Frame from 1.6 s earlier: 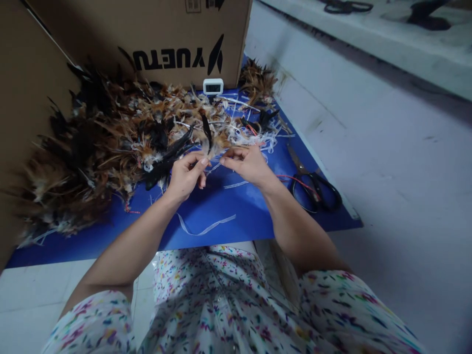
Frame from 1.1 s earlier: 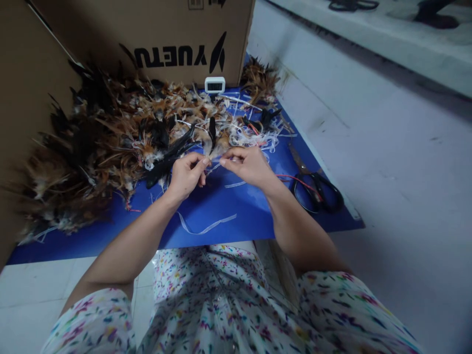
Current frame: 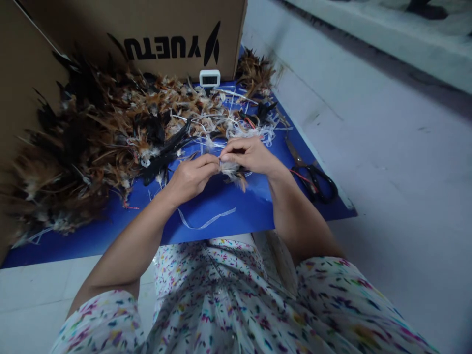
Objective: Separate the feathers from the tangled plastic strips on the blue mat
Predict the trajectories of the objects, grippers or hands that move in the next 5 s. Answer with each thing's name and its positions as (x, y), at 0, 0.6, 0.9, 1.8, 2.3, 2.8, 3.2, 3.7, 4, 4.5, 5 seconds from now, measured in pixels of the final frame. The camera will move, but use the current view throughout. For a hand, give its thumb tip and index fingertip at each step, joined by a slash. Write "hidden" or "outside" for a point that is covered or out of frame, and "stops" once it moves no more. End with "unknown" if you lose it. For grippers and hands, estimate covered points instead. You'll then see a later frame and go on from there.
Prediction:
brown and black feather tuft: (232, 168) (218, 142) (217, 147) (222, 146) (214, 142) (224, 137) (224, 135) (218, 141) (217, 142) (215, 143) (215, 148)
left hand: (214, 170)/(219, 173) (202, 152)/(202, 159) (202, 159)/(204, 165) (209, 155)/(207, 166) (204, 155)/(204, 163) (202, 151)/(204, 158) (205, 153)/(207, 153) (215, 154)/(207, 156) (211, 151)/(205, 155) (208, 152)/(203, 155) (207, 150)/(200, 154)
right hand: (219, 159)/(221, 161) (209, 155)/(210, 157) (212, 156)/(210, 159) (210, 158)/(222, 158) (202, 149)/(224, 158) (213, 139)/(230, 149) (215, 139)/(235, 150) (210, 150)/(231, 156) (205, 153)/(228, 158) (205, 156)/(222, 160) (208, 164)/(219, 164)

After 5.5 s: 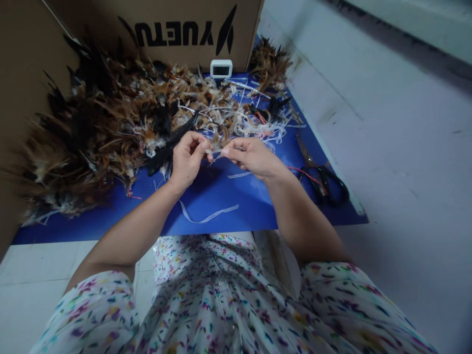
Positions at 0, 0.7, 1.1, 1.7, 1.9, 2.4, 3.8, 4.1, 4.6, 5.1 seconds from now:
brown and black feather tuft: (219, 144) (218, 157) (220, 161) (221, 158) (220, 159) (221, 161) (218, 158) (219, 159) (221, 163) (221, 163)
left hand: (212, 141)/(205, 145) (225, 153)/(211, 150) (229, 159)/(216, 157) (226, 155)/(217, 154) (226, 155)/(217, 154) (227, 156)/(217, 155) (223, 154)/(209, 153) (224, 156)/(211, 153) (227, 163)/(212, 156) (221, 164)/(213, 158)
right hand: (218, 151)/(226, 156) (216, 147)/(225, 151) (216, 152)/(223, 154) (223, 150)/(222, 146) (222, 152)/(218, 148) (222, 151)/(224, 154) (222, 154)/(219, 158) (225, 158)/(219, 155) (225, 161)/(221, 158) (226, 161)/(222, 159)

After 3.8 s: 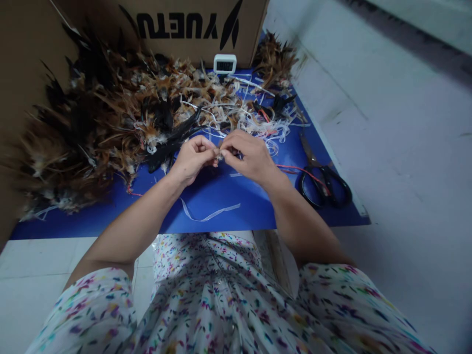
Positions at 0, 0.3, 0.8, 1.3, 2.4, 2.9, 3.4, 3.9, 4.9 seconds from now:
brown and black feather tuft: (221, 156) (222, 157) (223, 161) (223, 161) (228, 165) stops
left hand: (225, 152)/(212, 151) (227, 154)/(213, 151) (230, 161)/(215, 154) (223, 162)/(215, 155) (223, 159)/(216, 155) stops
right hand: (225, 152)/(221, 156) (228, 156)/(221, 153) (227, 159)/(224, 156) stops

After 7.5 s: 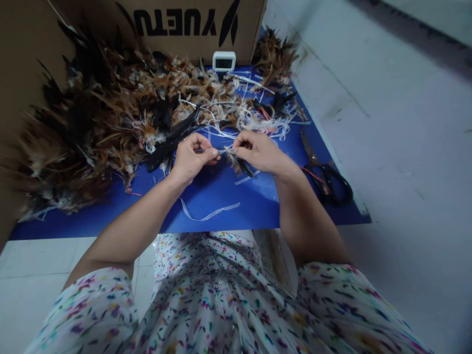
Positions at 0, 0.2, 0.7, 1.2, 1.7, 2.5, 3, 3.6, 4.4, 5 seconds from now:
brown and black feather tuft: (236, 162) (235, 162) (236, 163) (234, 165) (235, 168) (233, 159) (206, 114) (201, 107) (37, 107) hidden
white plastic strip: (228, 150) (227, 150) (227, 150) (226, 152) (227, 150) (230, 145) (250, 121) hidden hidden hidden
left hand: (222, 152)/(207, 147) (222, 152)/(207, 147) (221, 152)/(209, 148) (217, 152)/(209, 147) (227, 157)/(227, 149) (220, 152)/(220, 153) (200, 132)/(196, 132) (201, 130)/(195, 133) (53, 138)/(44, 141) (137, 157)/(141, 155)
right hand: (237, 152)/(235, 152) (236, 152)/(235, 152) (236, 153)/(234, 153) (235, 155)/(233, 155) (232, 157)/(232, 157) (237, 139)/(238, 140) (251, 119)/(254, 123) (225, 147)/(225, 148) (223, 154)/(223, 156) (232, 150)/(226, 149)

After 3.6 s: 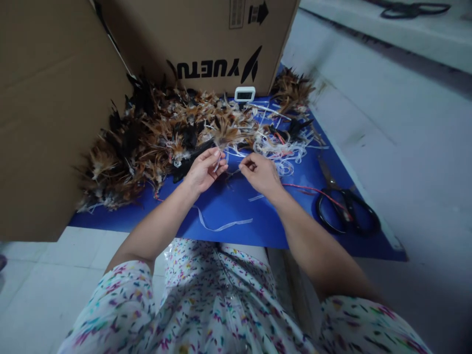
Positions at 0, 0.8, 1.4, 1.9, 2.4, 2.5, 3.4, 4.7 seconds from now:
brown and black feather tuft: (223, 133) (113, 132) hidden hidden hidden hidden hidden hidden
small dark gray feather tuft: hidden hidden hidden hidden hidden hidden (222, 171) (212, 157)
left hand: (222, 151)/(217, 153) (117, 152)/(111, 154) (169, 169)/(172, 168) (204, 165)/(205, 166) (206, 160)/(207, 161) (206, 160)/(208, 161) (219, 164)/(218, 167) (210, 156)/(209, 160)
right hand: (242, 166)/(242, 167) (240, 172)/(240, 173) (248, 168)/(243, 167) (251, 165)/(246, 165) (251, 165)/(245, 165) (250, 166)/(245, 166) (229, 171)/(226, 173) (239, 166)/(236, 163)

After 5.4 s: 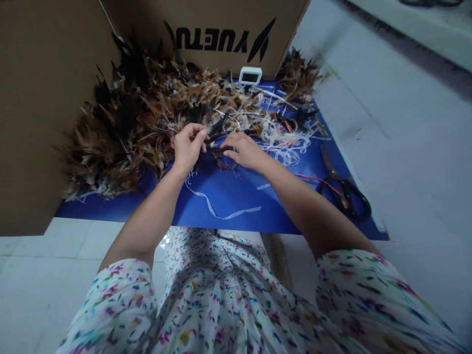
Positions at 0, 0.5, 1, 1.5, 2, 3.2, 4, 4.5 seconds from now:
small dark gray feather tuft: (212, 122) (213, 127) (218, 129) (231, 148) (230, 149) (229, 148) (230, 151) (236, 144)
left hand: (208, 126)/(205, 132) (209, 127)/(206, 133) (220, 138)/(215, 143) (230, 147)/(221, 149) (229, 146)/(221, 149) (230, 145)/(222, 148) (235, 147)/(226, 152) (238, 148)/(227, 155)
right hand: (225, 153)/(219, 151) (226, 151)/(225, 153) (236, 152)/(232, 147) (241, 146)/(236, 148) (240, 148)/(238, 150) (230, 150)/(229, 147) (229, 148)/(230, 152) (228, 145)/(233, 155)

